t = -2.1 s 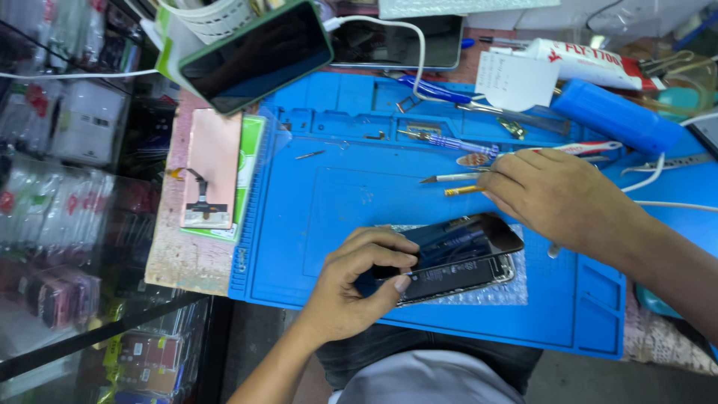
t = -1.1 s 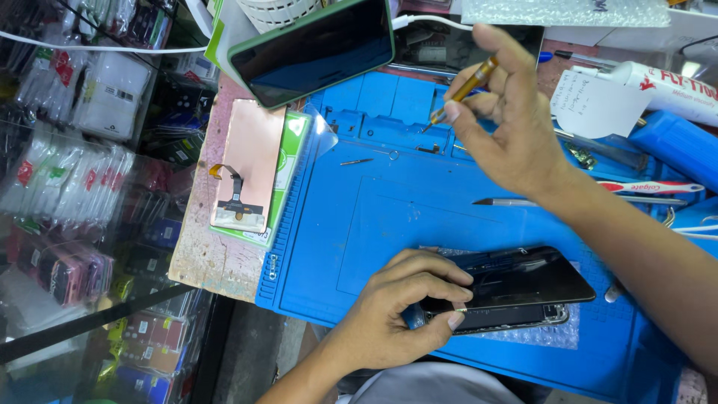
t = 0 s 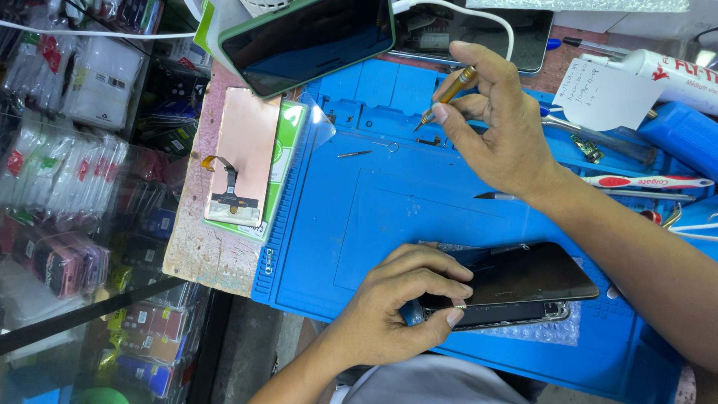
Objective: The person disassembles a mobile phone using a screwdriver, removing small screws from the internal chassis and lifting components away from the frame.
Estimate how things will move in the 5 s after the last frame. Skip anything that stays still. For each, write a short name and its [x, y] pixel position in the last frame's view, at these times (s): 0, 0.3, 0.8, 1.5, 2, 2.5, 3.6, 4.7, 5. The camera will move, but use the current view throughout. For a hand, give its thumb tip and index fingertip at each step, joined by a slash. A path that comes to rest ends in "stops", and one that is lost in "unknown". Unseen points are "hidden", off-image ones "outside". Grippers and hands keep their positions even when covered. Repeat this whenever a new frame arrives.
gold precision screwdriver: [451, 91] [458, 87] [457, 88] [436, 116] [433, 120] [487, 100] [564, 280] [559, 266] [557, 265]
black iPhone with loose screen: [510, 283] [508, 283] [507, 284] [508, 284] [505, 285] [500, 290] [488, 286] [487, 279] [485, 277]
left hand: [458, 316]/[464, 295] [456, 315]/[464, 294] [457, 314]/[465, 293] [458, 316]/[466, 295] [457, 317]/[464, 294] [454, 301]/[459, 284] [447, 248]/[456, 241] [449, 242]/[456, 235] [448, 242]/[455, 233]
right hand: [440, 110]/[467, 52] [445, 103]/[474, 50] [443, 102]/[469, 54] [428, 125]/[442, 102] [427, 125]/[445, 107] [470, 110]/[516, 76] [545, 288]/[602, 271] [543, 269]/[597, 265] [540, 270]/[595, 260]

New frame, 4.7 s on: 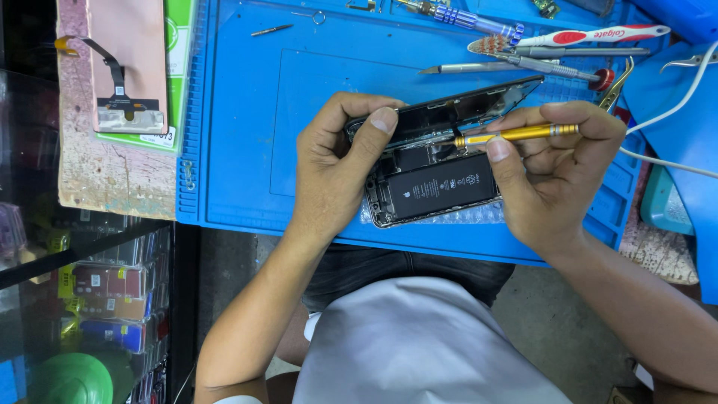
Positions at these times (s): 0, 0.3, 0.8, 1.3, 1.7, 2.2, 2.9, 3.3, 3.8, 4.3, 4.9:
gold precision screwdriver: [516, 135] [513, 134] [511, 137] [518, 126] [517, 126] [513, 125] [514, 126] [513, 125] [514, 126] [557, 135] [485, 190]
black iPhone with loose screen: [435, 154] [432, 153] [431, 155] [434, 157] [434, 160] [434, 160] [435, 159] [435, 158] [434, 159] [436, 158] [444, 131]
right hand: [499, 141]/[556, 118] [496, 144]/[552, 113] [493, 146]/[549, 114] [503, 135]/[555, 109] [501, 132]/[549, 111] [496, 131]/[543, 108] [497, 133]/[546, 100] [497, 132]/[544, 106] [498, 132]/[546, 104] [536, 140]/[599, 112] [467, 202]/[523, 160]

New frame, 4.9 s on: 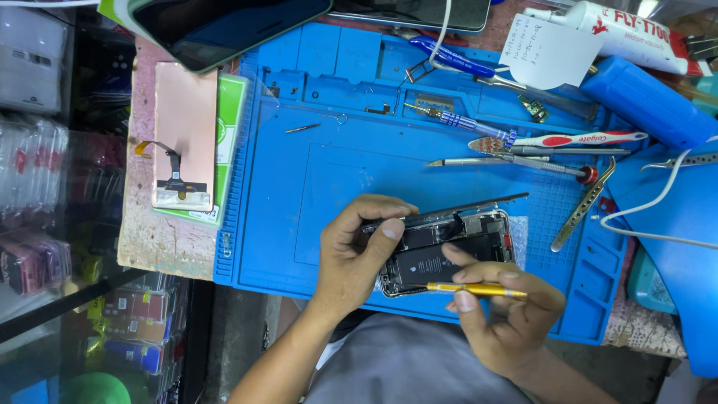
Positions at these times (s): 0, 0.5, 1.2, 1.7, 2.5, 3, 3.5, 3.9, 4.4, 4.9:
gold precision screwdriver: [475, 288] [462, 279] [467, 280] [510, 254] [512, 245] [507, 241] stops
right hand: [461, 292]/[504, 272] [450, 286]/[489, 259] [451, 284]/[491, 261] [496, 254]/[545, 244] [495, 240]/[540, 242] [491, 234]/[535, 237] stops

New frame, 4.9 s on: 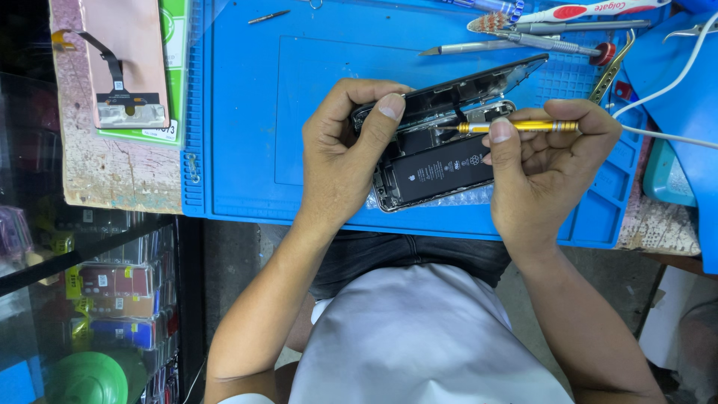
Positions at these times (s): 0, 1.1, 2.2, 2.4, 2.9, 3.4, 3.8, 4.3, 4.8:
gold precision screwdriver: [519, 126] [656, 171] [638, 139] [630, 140] [627, 82] [563, 77] [689, 49] [652, 186] [468, 194]
black iPhone with loose screen: [438, 136] [463, 171] [454, 166] [462, 150] [449, 144] [457, 133] [464, 143] [457, 133] [457, 112]
left hand: [395, 104]/[402, 96] [411, 164]/[412, 147] [411, 216]/[415, 161] [404, 195]/[400, 142] [379, 124]/[393, 108] [405, 135]/[408, 104] [405, 143]/[408, 117] [399, 113]/[405, 104] [397, 107]/[402, 97]
right hand: [499, 121]/[552, 114] [652, 163]/[704, 150] [651, 130]/[714, 99] [637, 133]/[712, 96] [598, 90]/[586, 56] [535, 93]/[513, 92] [664, 75]/[649, 52] [627, 176]/[630, 176] [451, 198]/[449, 143]

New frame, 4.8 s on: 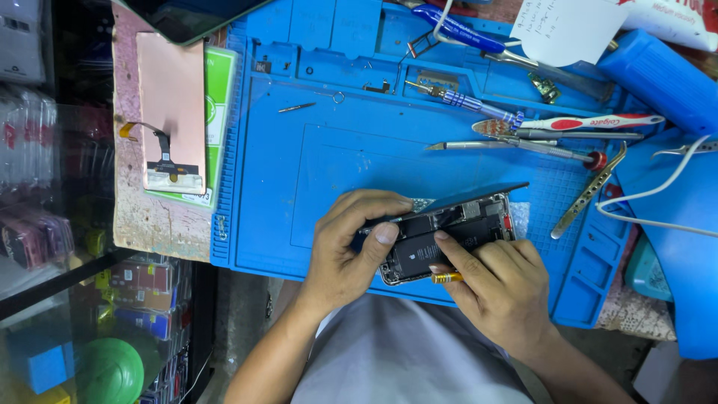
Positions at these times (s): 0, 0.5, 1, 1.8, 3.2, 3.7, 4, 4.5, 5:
gold precision screwdriver: [449, 277] [439, 269] [439, 266] [443, 264] [438, 255] [617, 321] [533, 271] [503, 240] [533, 231]
left hand: [396, 226]/[402, 207] [398, 223]/[403, 205] [399, 220]/[404, 204] [401, 217]/[405, 202] [400, 214]/[405, 204] [404, 212]/[410, 195] [402, 215]/[404, 198] [401, 214]/[403, 196] [393, 201]/[399, 187]
right hand: [436, 274]/[438, 235] [431, 270]/[433, 226] [436, 269]/[432, 223] [443, 268]/[434, 228] [433, 258]/[431, 219] [547, 286]/[558, 268] [495, 252]/[537, 246] [477, 231]/[553, 228] [498, 227]/[616, 243]

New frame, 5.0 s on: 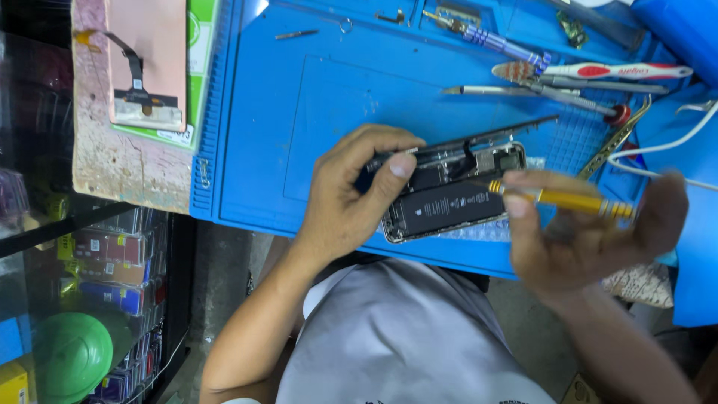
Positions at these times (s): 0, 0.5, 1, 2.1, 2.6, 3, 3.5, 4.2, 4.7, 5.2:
gold precision screwdriver: [559, 199] [534, 169] [522, 173] [528, 160] [541, 137] [535, 156] [635, 118] [571, 109] [573, 103] [604, 74]
black iPhone with loose screen: [451, 186] [454, 195] [446, 197] [445, 195] [446, 193] [445, 196] [471, 205] [477, 216] stops
left hand: [409, 160]/[413, 147] [393, 154]/[419, 154] [387, 158]/[415, 153] [389, 157]/[416, 152] [389, 155]/[416, 148] [386, 155]/[413, 150] [419, 238]/[422, 210] [456, 159]/[448, 129] [441, 136]/[436, 122] [426, 115]/[431, 86]
right hand: [514, 199]/[663, 204] [500, 171]/[594, 160] [486, 171]/[567, 165] [491, 165]/[574, 142] [507, 149]/[578, 126] [504, 161]/[575, 148] [606, 117]/[693, 104] [544, 106]/[623, 89] [534, 108]/[621, 90] [561, 76]/[650, 59]

